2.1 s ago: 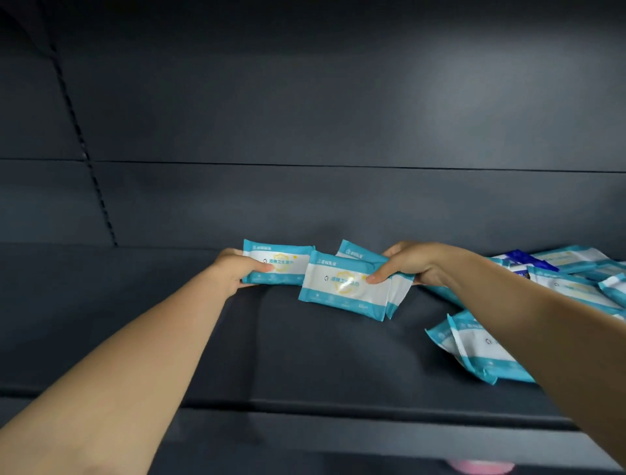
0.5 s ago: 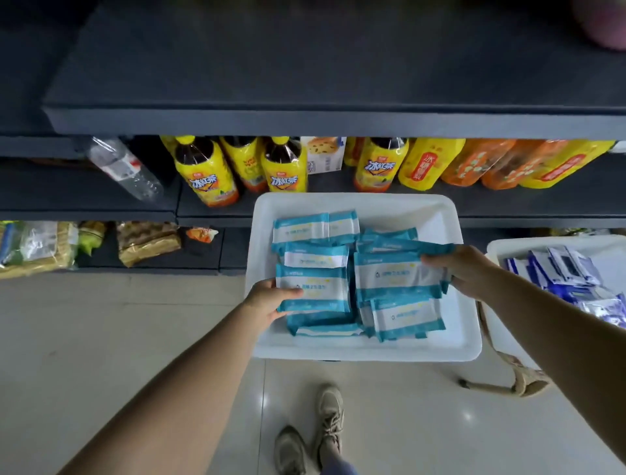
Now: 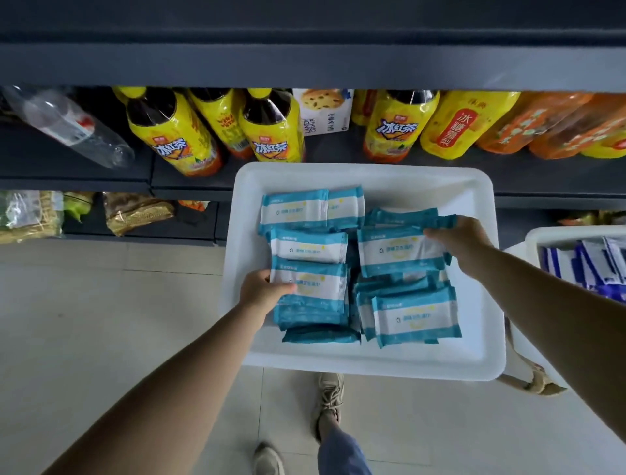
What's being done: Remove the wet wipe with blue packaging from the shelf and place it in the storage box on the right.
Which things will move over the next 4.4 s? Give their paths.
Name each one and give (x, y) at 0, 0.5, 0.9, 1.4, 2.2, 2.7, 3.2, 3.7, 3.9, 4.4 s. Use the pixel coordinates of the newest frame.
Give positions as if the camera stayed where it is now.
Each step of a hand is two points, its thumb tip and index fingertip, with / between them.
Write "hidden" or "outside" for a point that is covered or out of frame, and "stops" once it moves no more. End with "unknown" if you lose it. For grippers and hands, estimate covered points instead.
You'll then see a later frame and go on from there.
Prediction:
teal wet wipe pack: (309, 282) (313, 289) (313, 301) stops
left hand: (296, 289)/(290, 282) (296, 285)/(281, 267) (346, 336)/(322, 287) unknown
right hand: (423, 231)/(428, 230) (447, 240)/(463, 207) outside unknown

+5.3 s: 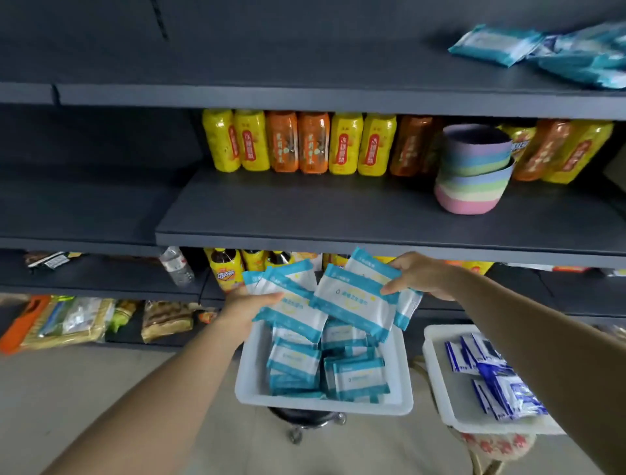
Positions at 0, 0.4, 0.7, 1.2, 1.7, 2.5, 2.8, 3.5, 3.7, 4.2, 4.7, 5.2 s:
bunch of teal wet wipe packs: (291, 302) (296, 351) (295, 365) (295, 363) (292, 354) stops
bunch of teal wet wipe packs: (364, 297) (357, 339) (350, 353) (349, 345) stops
bunch of teal wet wipe packs: (496, 44) (496, 44) (496, 44) (496, 44) (496, 44) (496, 44) (496, 44) (499, 47) (498, 50) (498, 42) (479, 34) (382, 114)
teal wet wipe pack: (573, 60) (573, 60) (573, 60) (573, 60) (573, 60) (573, 60) (573, 60) (574, 62) (571, 66) (587, 52) (614, 23) (496, 123)
left hand: (284, 297)/(279, 287) (296, 338)/(287, 343) (290, 357)/(288, 353) (290, 349)/(275, 335) (324, 328)/(316, 303) (587, 64)/(561, 26) (565, 35)/(537, 7) (494, 48)/(460, 29) (507, 48)/(461, 45) (489, 49)/(473, 44) (472, 38)/(451, 34) (376, 116)/(359, 108)
right hand: (384, 293)/(382, 284) (367, 332)/(368, 325) (359, 344)/(360, 338) (363, 330)/(364, 314) (410, 322)/(418, 291) outside outside (580, 58)/(583, 69) (578, 64)/(576, 72) (586, 56)/(595, 50) (624, 20)/outside (516, 109)/(506, 102)

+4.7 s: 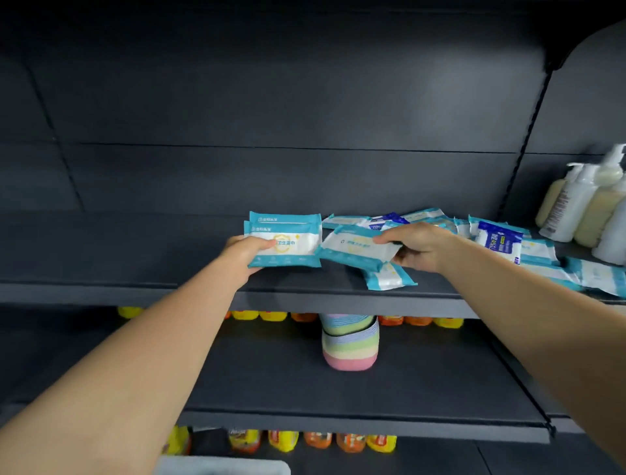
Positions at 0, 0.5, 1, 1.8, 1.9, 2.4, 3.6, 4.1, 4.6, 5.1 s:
bunch of teal wet wipe packs: (284, 240) (148, 329) outside outside outside outside stops
teal wet wipe pack: (359, 247) (223, 351) outside outside outside outside stops
teal wet wipe pack: (388, 277) (388, 277) (388, 277) (388, 277) (388, 277) (388, 277) (388, 277) (388, 277) (373, 257) (372, 256)
left hand: (277, 243)/(270, 236) (131, 337)/(139, 319) outside outside outside outside (346, 342)/(340, 309) (385, 277)/(368, 253) (373, 260)/(365, 237) (370, 257)/(366, 243)
right hand: (372, 242)/(374, 238) (248, 334)/(251, 322) outside outside outside outside (456, 387)/(459, 348) (468, 284)/(471, 260) (449, 249)/(454, 237) (432, 249)/(455, 246)

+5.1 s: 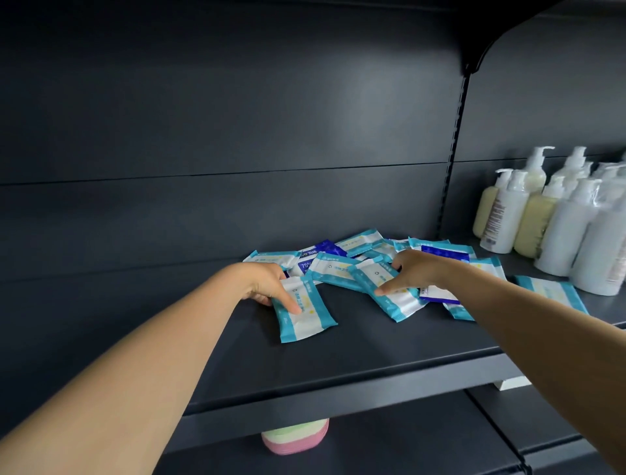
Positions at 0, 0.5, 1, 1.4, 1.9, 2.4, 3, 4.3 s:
teal wet wipe pack: (302, 309) (281, 347) outside outside outside outside outside outside
teal wet wipe pack: (388, 288) (382, 321) outside outside outside outside stops
left hand: (299, 312)/(294, 292) (260, 354)/(255, 333) outside outside outside outside outside (260, 341)/(235, 306)
right hand: (373, 290)/(398, 281) (380, 322)/(388, 312) outside outside outside outside outside (401, 348)/(406, 298)

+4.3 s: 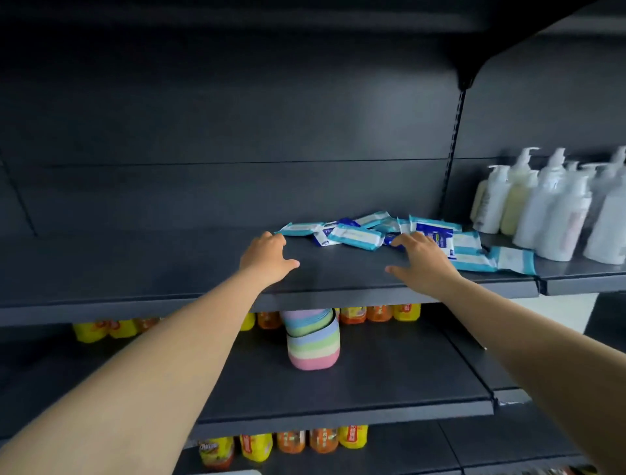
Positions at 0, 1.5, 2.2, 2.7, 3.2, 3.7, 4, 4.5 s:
teal wet wipe pack: (298, 229) (292, 248) (77, 415) outside outside outside outside outside
teal wet wipe pack: (356, 236) (356, 245) (167, 416) outside outside outside outside outside
left hand: (298, 257)/(282, 239) (282, 253)/(269, 245) (70, 422)/(77, 402) outside outside outside outside outside
right hand: (384, 266)/(392, 239) (364, 253)/(369, 236) (199, 410)/(208, 381) outside outside outside outside outside

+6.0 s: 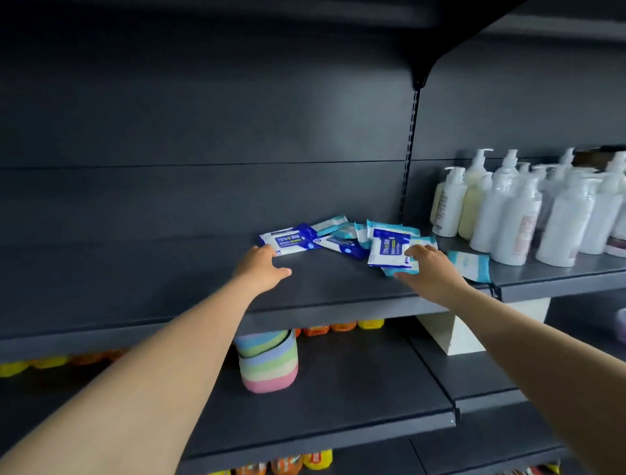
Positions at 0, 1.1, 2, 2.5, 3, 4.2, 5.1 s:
bunch of blue alcohol wipe packs: (290, 240) (290, 240) (267, 246) (320, 395) outside outside outside
blue alcohol wipe pack: (390, 248) (365, 245) (350, 250) (430, 432) outside outside outside
left hand: (289, 267)/(273, 253) (281, 247)/(265, 242) (257, 255)/(247, 245) (292, 402)/(279, 372) outside outside outside
right hand: (395, 273)/(406, 254) (365, 254)/(372, 235) (355, 247)/(361, 235) (420, 402)/(418, 391) outside outside outside

